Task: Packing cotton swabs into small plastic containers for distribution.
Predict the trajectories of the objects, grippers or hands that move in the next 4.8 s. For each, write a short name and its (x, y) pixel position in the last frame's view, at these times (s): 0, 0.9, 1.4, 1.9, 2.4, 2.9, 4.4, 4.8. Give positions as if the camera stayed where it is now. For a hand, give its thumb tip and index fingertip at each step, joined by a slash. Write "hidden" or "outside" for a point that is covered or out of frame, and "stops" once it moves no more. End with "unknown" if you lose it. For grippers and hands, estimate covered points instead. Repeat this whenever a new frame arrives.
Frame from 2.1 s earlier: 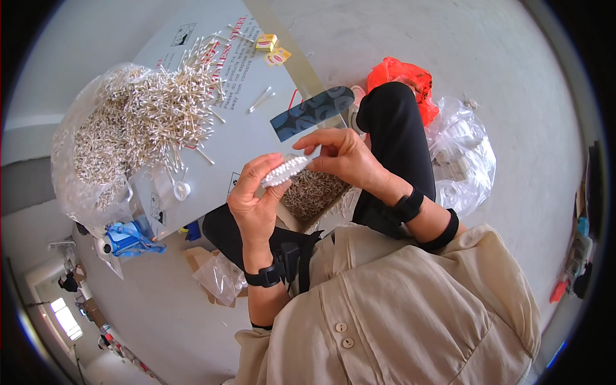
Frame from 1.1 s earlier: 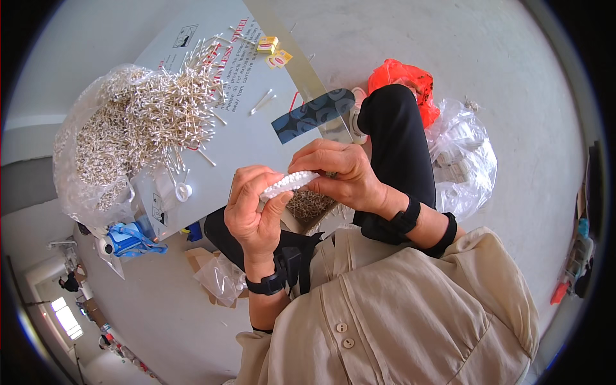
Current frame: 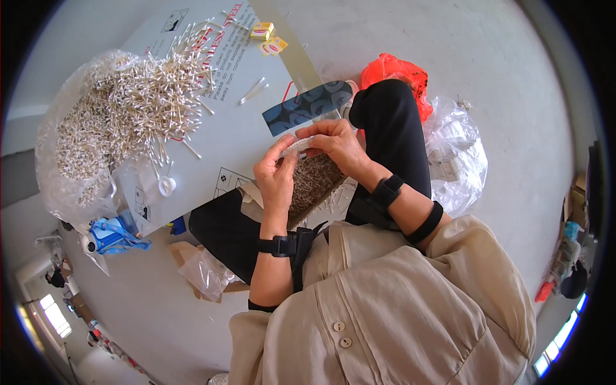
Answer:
small clear packet filled with cotton swabs: (298, 146) (299, 144) (297, 147) (293, 156) (287, 155) (296, 159) (303, 153) (305, 152)
left hand: (295, 149)/(292, 136) (297, 147)/(292, 135) (293, 150)/(289, 138) (292, 157)/(284, 146) (289, 158)/(277, 149) (296, 161)/(288, 151) (305, 158)/(301, 144) (306, 156)/(301, 145)
right hand: (310, 140)/(298, 136) (308, 139)/(299, 134) (301, 150)/(294, 135) (305, 156)/(293, 141) (304, 159)/(291, 142) (304, 163)/(292, 146) (310, 145)/(303, 142) (313, 143)/(306, 142)

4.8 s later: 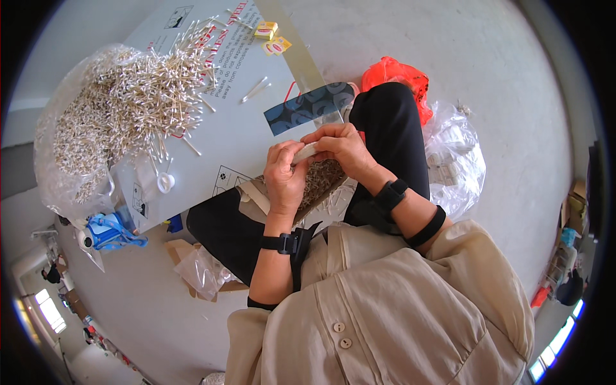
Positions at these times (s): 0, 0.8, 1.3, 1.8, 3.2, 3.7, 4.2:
left hand: (305, 157)/(301, 145) (302, 158)/(294, 145) (300, 158)/(291, 145) (304, 157)/(291, 139) (169, 183)/(166, 186) (165, 185)/(165, 187) (160, 184)/(158, 180)
right hand: (313, 144)/(306, 142) (309, 157)/(301, 143) (307, 156)/(300, 145) (319, 154)/(321, 147) (298, 173)/(297, 169) (304, 165)/(302, 165) (304, 164)/(303, 166)

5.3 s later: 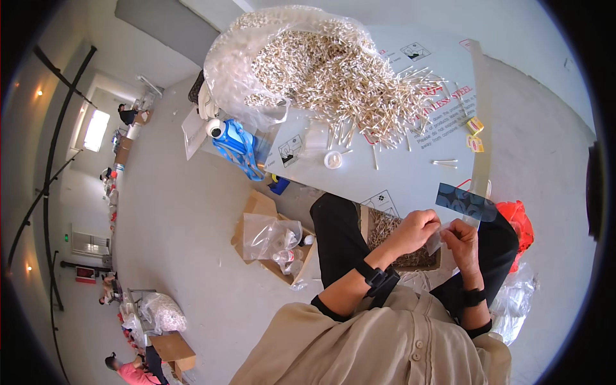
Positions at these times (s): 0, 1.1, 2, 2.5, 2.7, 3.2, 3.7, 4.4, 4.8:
small empty clear plastic bag: (435, 240) (466, 224) (497, 206) (487, 207) (487, 206) (479, 207) hidden hidden (481, 211)
left hand: (439, 230)/(435, 233) (480, 221)/(474, 224) (493, 204)/(492, 199) (488, 201)/(492, 198) (491, 200)/(494, 199) (481, 200)/(484, 198) (436, 220)/(435, 219) (417, 215)/(418, 214) (412, 215)/(416, 204)
right hand: (443, 233)/(445, 237) (474, 229)/(472, 234) (496, 216)/(498, 217) (487, 217)/(488, 218) (489, 218)/(492, 219) (474, 216)/(475, 217) (493, 209)/(498, 210) (470, 194)/(477, 202) (487, 206)/(492, 189)

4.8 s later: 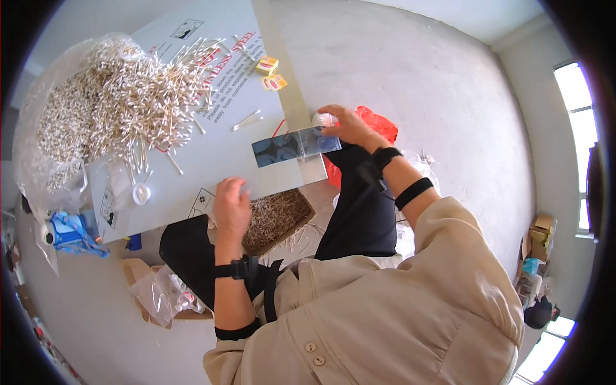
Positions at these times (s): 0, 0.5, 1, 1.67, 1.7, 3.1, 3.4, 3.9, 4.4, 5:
small bunch of loose cotton swabs: (247, 120) (247, 120) (247, 120) (242, 174) (242, 173) (240, 166) (240, 163) (241, 163) (242, 153) (244, 163)
left hand: (245, 193)/(242, 180) (286, 171)/(283, 167) (272, 157)/(270, 151) (210, 171)/(206, 170) (219, 169)/(215, 167) (186, 207)/(180, 195) (193, 157)/(188, 152) (202, 137)/(202, 135) (220, 131)/(221, 123) (231, 153)/(229, 145)
right hand: (323, 133)/(320, 114) (322, 128)/(328, 119) (338, 124)/(344, 119) (254, 170)/(253, 164) (255, 172)/(254, 165) (253, 172)/(250, 153) (253, 170)/(250, 152) (252, 173)/(253, 164) (255, 173)/(254, 161) (256, 175)/(261, 169)

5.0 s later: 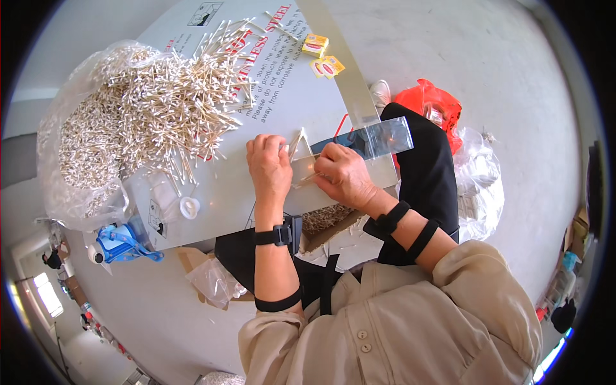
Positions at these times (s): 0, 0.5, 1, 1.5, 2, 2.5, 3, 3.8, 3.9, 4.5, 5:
small bunch of loose cotton swabs: (304, 166) (319, 164) (314, 165) stops
left hand: (287, 151)/(284, 143) (315, 171)/(290, 144) (334, 173)/(319, 152) (413, 224)/(396, 203) (451, 266)/(442, 256) (439, 311)/(438, 304) (465, 320)/(466, 317) (435, 291)/(443, 284) (450, 302)/(459, 295) (484, 269)/(492, 260) (482, 268)/(480, 266)
right hand: (319, 177)/(324, 172) (327, 126)/(331, 125) (319, 100)/(322, 100) (340, 101)/(341, 94) (350, 114)/(353, 111) (379, 82)/(379, 76) (359, 113)/(358, 111) outside outside (345, 171)/(349, 174) (348, 178)/(351, 180)

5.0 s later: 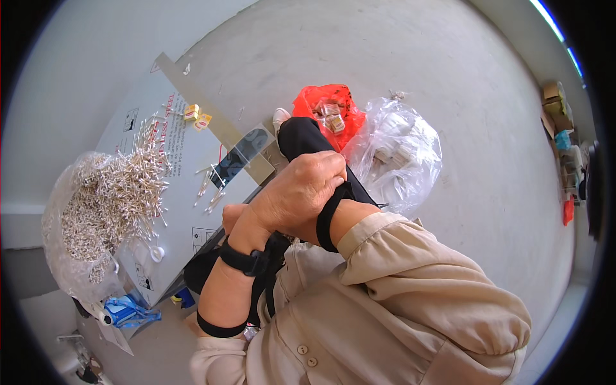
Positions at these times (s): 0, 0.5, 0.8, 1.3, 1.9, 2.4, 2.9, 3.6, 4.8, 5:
left hand: (340, 178)/(338, 177) (324, 150)/(321, 151) (327, 148)/(326, 148) (323, 159)/(328, 156) (333, 211)/(340, 197) (218, 214)/(210, 206) (226, 196)/(222, 191) (229, 200)/(207, 191) (200, 182)/(192, 177) (210, 176)/(194, 170)
right hand: (246, 190)/(248, 190) (242, 197)/(245, 197) (240, 203)/(241, 203) (234, 205)/(236, 205) (225, 199)/(223, 198) (236, 177)/(227, 175) (216, 188)/(213, 182) (226, 184)/(217, 178) (213, 181)/(207, 167) (211, 172)/(205, 164)

